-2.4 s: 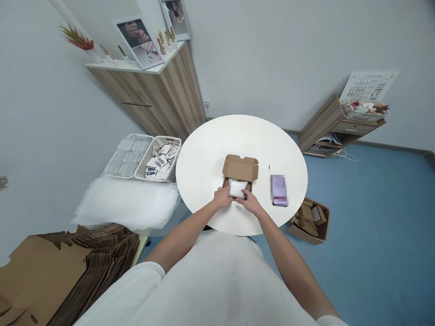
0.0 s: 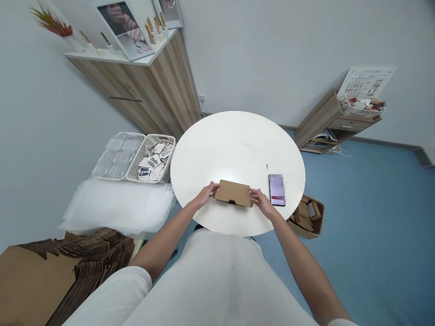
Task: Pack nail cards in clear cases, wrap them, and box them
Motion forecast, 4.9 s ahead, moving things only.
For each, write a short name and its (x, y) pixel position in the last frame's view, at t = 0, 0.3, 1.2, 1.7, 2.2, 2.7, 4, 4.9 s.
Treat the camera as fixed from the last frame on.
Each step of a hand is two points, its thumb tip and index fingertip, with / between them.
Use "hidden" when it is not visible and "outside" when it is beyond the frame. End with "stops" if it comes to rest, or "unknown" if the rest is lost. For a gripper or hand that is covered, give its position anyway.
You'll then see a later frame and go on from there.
brown cardboard mailer box: (233, 193) (234, 196) (233, 200) (235, 198) (234, 197) (234, 197) (232, 198) (232, 204)
left hand: (213, 183)/(222, 185) (222, 198)/(222, 194) (219, 216)/(220, 196) (220, 196)/(219, 188) (220, 195)/(219, 185) (217, 198)/(219, 187) (217, 188)/(220, 191) (217, 206)/(216, 195)
right hand: (259, 189)/(248, 189) (247, 201)/(245, 197) (243, 214)/(246, 202) (253, 197)/(248, 191) (251, 193)/(247, 189) (253, 193)/(249, 189) (251, 196)/(249, 193) (247, 208)/(248, 200)

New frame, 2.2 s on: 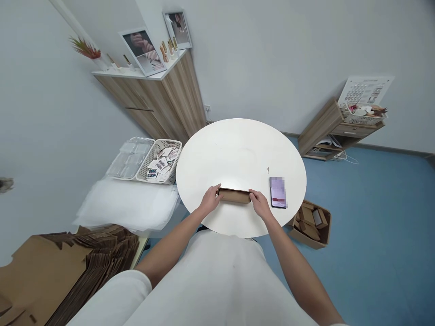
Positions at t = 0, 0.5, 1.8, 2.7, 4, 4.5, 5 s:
brown cardboard mailer box: (235, 196) (235, 196) (233, 197) (234, 204) (233, 219) (320, 249) (379, 237)
left hand: (222, 195)/(221, 186) (219, 198)/(221, 188) (219, 187)/(222, 191) (219, 206)/(218, 195) (224, 218)/(222, 208) (312, 246)/(304, 228) (358, 250)/(348, 232)
right hand: (252, 194)/(248, 190) (253, 193)/(249, 190) (252, 196)/(250, 194) (248, 208)/(249, 201) (247, 222)/(250, 218) (336, 255)/(336, 253) (384, 270)/(386, 271)

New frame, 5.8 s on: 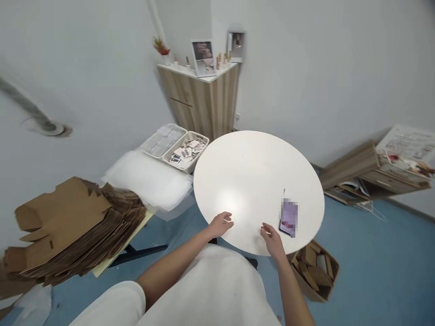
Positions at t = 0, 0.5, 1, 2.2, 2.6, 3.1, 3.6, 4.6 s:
nail card with purple nails: hidden hidden hidden (185, 156) (183, 154) (198, 177) (220, 200) (212, 190)
left hand: (233, 223)/(232, 216) (204, 217)/(202, 211) (189, 194)/(188, 190) (182, 159)/(184, 154) (180, 157)/(182, 152) (194, 175)/(197, 168) (217, 191)/(220, 189) (206, 197)/(210, 185)
right hand: (262, 229)/(262, 224) (230, 214)/(229, 211) (212, 195)/(212, 195) (181, 157)/(188, 158) (179, 157)/(186, 157) (203, 180)/(211, 176) (228, 199)/(229, 199) (217, 189)/(221, 189)

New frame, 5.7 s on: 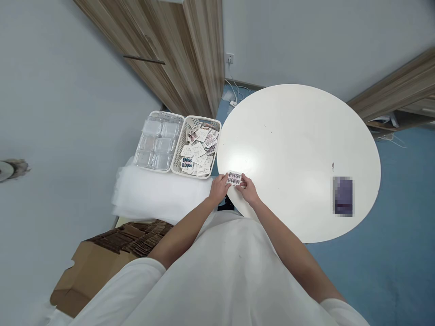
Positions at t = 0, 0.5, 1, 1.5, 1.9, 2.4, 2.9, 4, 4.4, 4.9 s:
nail card with purple nails: (234, 178) (232, 175) (232, 171) (231, 165) stops
left hand: (230, 184)/(230, 174) (229, 183)/(228, 172) (230, 188)/(230, 177) (229, 182)/(229, 171) (230, 181)/(229, 170) (230, 181)/(229, 169) (227, 189)/(225, 178) (180, 226)/(174, 210) (170, 213)/(165, 200) (161, 174)/(152, 169)
right hand: (237, 185)/(242, 173) (238, 190)/(237, 177) (234, 190)/(233, 180) (233, 182)/(233, 172) (234, 181)/(233, 170) (235, 181)/(235, 171) (243, 186)/(242, 174) (201, 213)/(195, 208) (184, 192)/(180, 187) (168, 169)/(168, 160)

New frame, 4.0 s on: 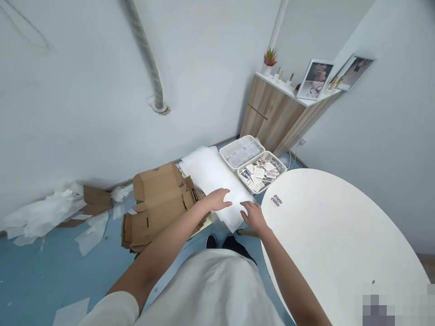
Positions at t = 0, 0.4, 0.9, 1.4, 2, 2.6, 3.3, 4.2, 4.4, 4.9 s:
clear plastic hinged case: hidden hidden (234, 164) (234, 164) (237, 176) (274, 242) (342, 298) (336, 287) (331, 287) (331, 286)
left hand: (232, 204)/(230, 193) (227, 193)/(225, 184) (232, 169)/(227, 162) (235, 169)/(228, 163) (233, 178)/(230, 171) (269, 238)/(267, 228) (344, 307)/(339, 295) (336, 281)/(327, 282) (329, 281)/(322, 282) (317, 296)/(331, 265)
right hand: (243, 211)/(239, 205) (240, 189)/(239, 184) (236, 169)/(238, 165) (235, 172)/(236, 165) (241, 185)/(244, 180) (288, 254)/(286, 248) (343, 309)/(345, 309) (350, 310)/(344, 304) (346, 311)/(341, 306) (345, 309)/(339, 305)

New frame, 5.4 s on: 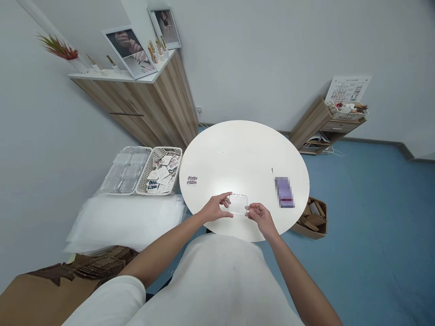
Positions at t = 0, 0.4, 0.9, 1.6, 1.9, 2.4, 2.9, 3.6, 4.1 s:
right hand: (251, 210)/(250, 206) (244, 220)/(243, 203) (245, 220)/(243, 203) (245, 218)/(244, 205) (246, 219)/(245, 205) (246, 219)/(245, 205) (247, 218)/(247, 204) (250, 192)/(248, 195) (250, 211)/(249, 201)

